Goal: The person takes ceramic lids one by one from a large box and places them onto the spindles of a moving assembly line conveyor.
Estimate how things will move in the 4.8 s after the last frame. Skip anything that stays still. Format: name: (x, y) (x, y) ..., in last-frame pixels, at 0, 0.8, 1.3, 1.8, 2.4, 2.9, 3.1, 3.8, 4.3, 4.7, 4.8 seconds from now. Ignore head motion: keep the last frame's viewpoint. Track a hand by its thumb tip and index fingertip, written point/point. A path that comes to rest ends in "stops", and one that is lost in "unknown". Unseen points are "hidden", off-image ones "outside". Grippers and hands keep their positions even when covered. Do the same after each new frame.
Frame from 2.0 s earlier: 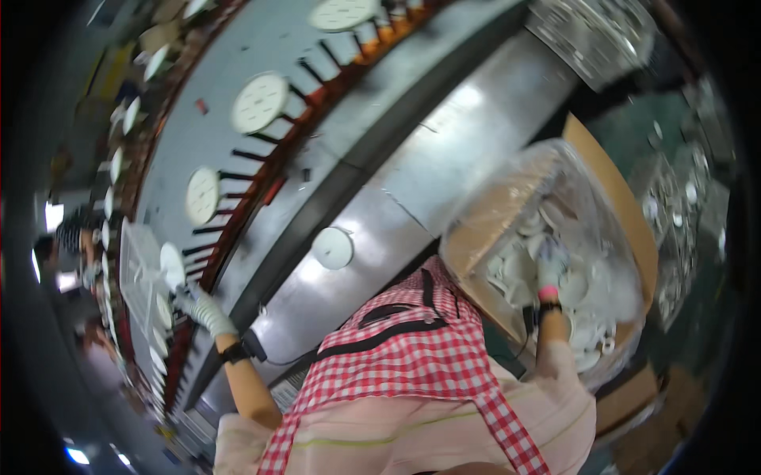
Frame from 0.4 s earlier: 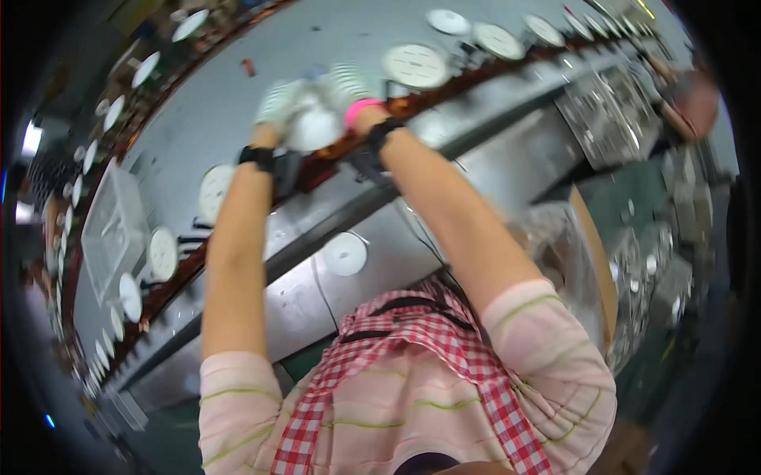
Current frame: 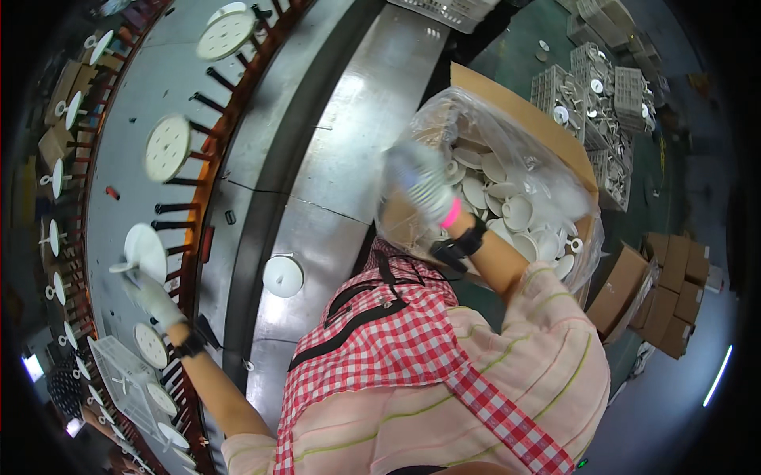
white ceramic lid with ring handle: (145, 253) (174, 436) stops
white ceramic lid with ring handle: hidden (484, 175) (316, 179) (185, 156) (205, 171) (156, 237) (185, 454) stops
white ceramic lid with ring handle: hidden hidden hidden hidden hidden hidden hidden (502, 159) (250, 33) (185, 117) (189, 132)
left hand: (135, 258)/(126, 254) (258, 257)/(261, 247) (282, 234)/(275, 188) (156, 186)/(154, 172) (176, 174)/(169, 169) (149, 257)/(132, 255) (212, 288)/(184, 289) (258, 293)/(246, 283) (251, 234)/(243, 220) (191, 102)/(181, 97) (198, 91)/(187, 92)
right hand: (395, 163)/(390, 157) (484, 177)/(486, 169) (306, 214)/(286, 192) (186, 138)/(185, 115) (170, 160)/(176, 147) (323, 234)/(314, 220) (452, 174)/(451, 172) (501, 168)/(502, 164) (263, 6)/outside (218, 74)/(208, 62) (209, 94)/(195, 84)

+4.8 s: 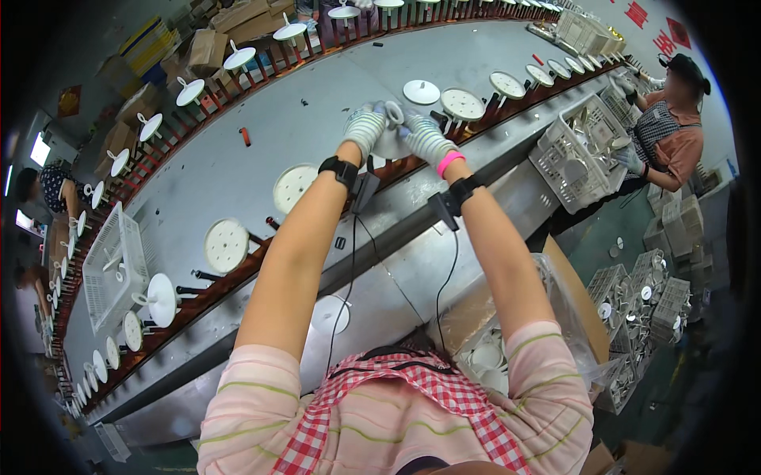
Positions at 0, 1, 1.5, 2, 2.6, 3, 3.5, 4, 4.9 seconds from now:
white ceramic lid with ring handle: (390, 135) (264, 157) (221, 195) (116, 283) stops
white ceramic lid with ring handle: hidden hidden hidden (543, 193) (401, 80) (343, 109) (321, 128) (278, 140) (142, 356)
left hand: (387, 115)/(374, 108) (229, 147)/(228, 130) (178, 191)/(177, 186) (173, 241)/(158, 238) (203, 250)/(195, 236) (352, 88)/(347, 99) (312, 123)/(309, 122) (241, 131)/(242, 124) (365, 262)/(356, 222)
right hand: (399, 124)/(393, 109) (523, 280)/(519, 281) (499, 291)/(500, 292) (565, 215)/(565, 206) (416, 71)/(424, 63) (385, 106)/(381, 98) (336, 117)/(343, 117) (494, 281)/(484, 288) (528, 297)/(531, 289)

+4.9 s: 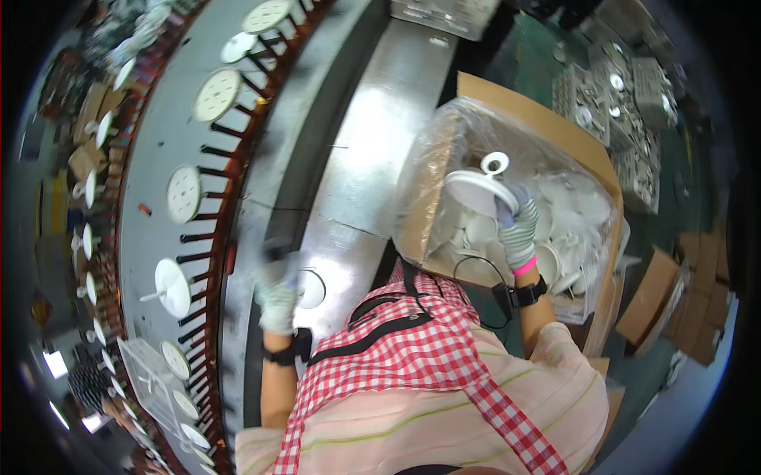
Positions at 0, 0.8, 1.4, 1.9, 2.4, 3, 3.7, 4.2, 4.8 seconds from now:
white ceramic lid with ring handle: (480, 190) (260, 79) (203, 200) (188, 235) (180, 245) (167, 294) (174, 437) stops
white ceramic lid with ring handle: hidden hidden hidden hidden hidden hidden hidden (483, 176) (259, 140)
left hand: (296, 254)/(267, 227) (314, 246)/(284, 222) (220, 129)/(220, 129) (200, 189)/(189, 182) (159, 255)/(150, 255) (145, 308)/(147, 309) (206, 335)/(188, 348) (329, 253)/(310, 227) (237, 150)/(234, 139)
right hand: (499, 198)/(500, 186) (273, 55)/(279, 41) (224, 141)/(217, 125) (203, 180)/(211, 172) (486, 186)/(476, 184) (481, 199)/(484, 198) (494, 208)/(493, 196) (510, 188)/(507, 176) (263, 107)/(261, 89)

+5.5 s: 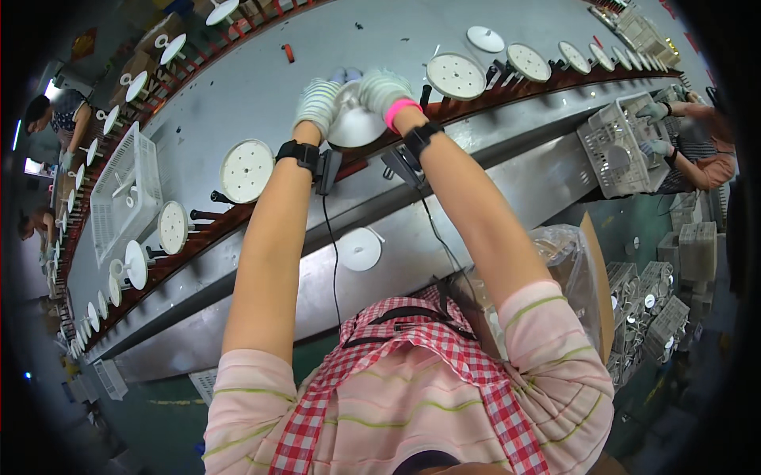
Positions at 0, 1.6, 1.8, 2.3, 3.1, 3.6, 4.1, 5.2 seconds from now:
white ceramic lid with ring handle: (354, 119) (163, 197) stops
white ceramic lid with ring handle: hidden (520, 296) (514, 177) (395, 82) (308, 127) (260, 159) (204, 153) (107, 279)
left hand: (354, 88)/(339, 75) (210, 221)/(219, 228) (285, 205)/(292, 213) (368, 56)/(366, 53) (307, 102)/(291, 103) (268, 131)/(265, 118) (180, 149)/(174, 144) (294, 228)/(293, 225)
right hand: (354, 88)/(361, 81) (540, 299)/(548, 291) (542, 183)/(554, 166) (404, 57)/(401, 47) (298, 90)/(308, 81) (268, 104)/(278, 104) (508, 239)/(490, 261) (532, 192)/(534, 179)

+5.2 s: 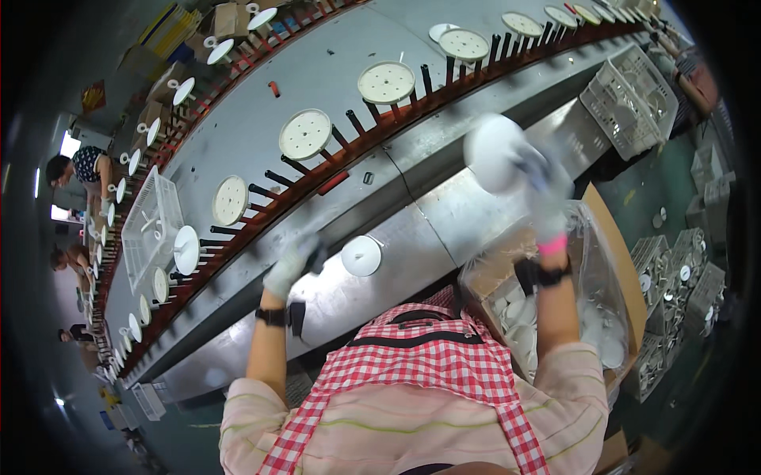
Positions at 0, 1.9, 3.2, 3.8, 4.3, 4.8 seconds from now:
white ceramic lid with ring handle: (496, 154) (221, 163) (131, 315) stops
white ceramic lid with ring handle: hidden hidden (559, 281) (374, 111) (341, 139) (237, 170)
left hand: (315, 247)/(314, 245) (181, 177)/(183, 177) (241, 275)/(247, 274) (359, 69)/(361, 73) (338, 114)/(329, 111) (204, 178)/(209, 173)
right hand: (529, 161)/(528, 149) (473, 294)/(475, 293) (567, 280)/(568, 276) (382, 77)/(379, 72) (337, 101)/(348, 103) (481, 214)/(474, 231)

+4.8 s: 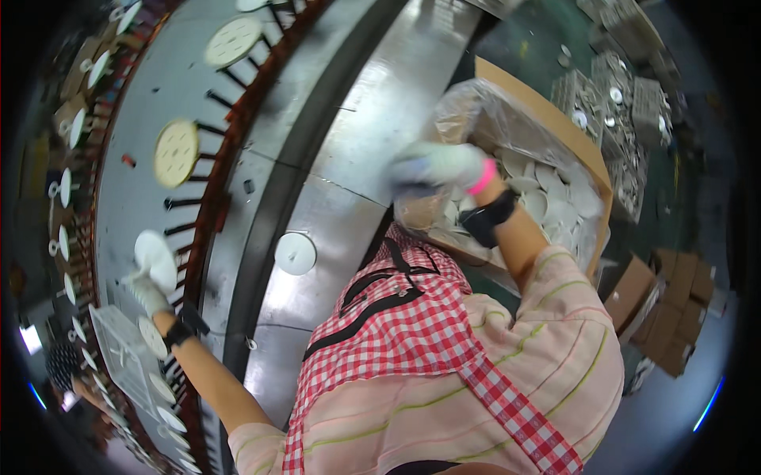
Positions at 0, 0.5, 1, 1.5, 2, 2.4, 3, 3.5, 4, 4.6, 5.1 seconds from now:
white ceramic lid with ring handle: (155, 261) (155, 311) (171, 422) (171, 422) (171, 422) (171, 422) (171, 422) (171, 422) (171, 422) (171, 422) hidden
white ceramic lid with ring handle: hidden hidden (425, 94) (225, 102) (224, 140) (154, 207) (167, 330) stops
white ceramic lid with ring handle: hidden hidden hidden hidden hidden hidden hidden (492, 162) (240, 58) (230, 138) (179, 221)
left hand: (137, 288)/(138, 281) (139, 338)/(142, 337) (216, 279)/(230, 272) (191, 83)/(192, 83) (202, 131)/(191, 123) (137, 214)/(138, 213) (261, 279)/(243, 264) (273, 281)/(262, 271) (231, 172)/(233, 158) (226, 112)/(216, 105) (149, 226)/(150, 225)
right hand: (385, 180)/(388, 196) (456, 203)/(458, 200) (461, 89)/(461, 61) (228, 72)/(206, 64) (192, 113)/(205, 105) (280, 247)/(276, 241) (432, 237)/(432, 232) (506, 171)/(506, 162) (264, 10)/(247, 4) (222, 111)/(201, 95) (162, 218)/(163, 206)

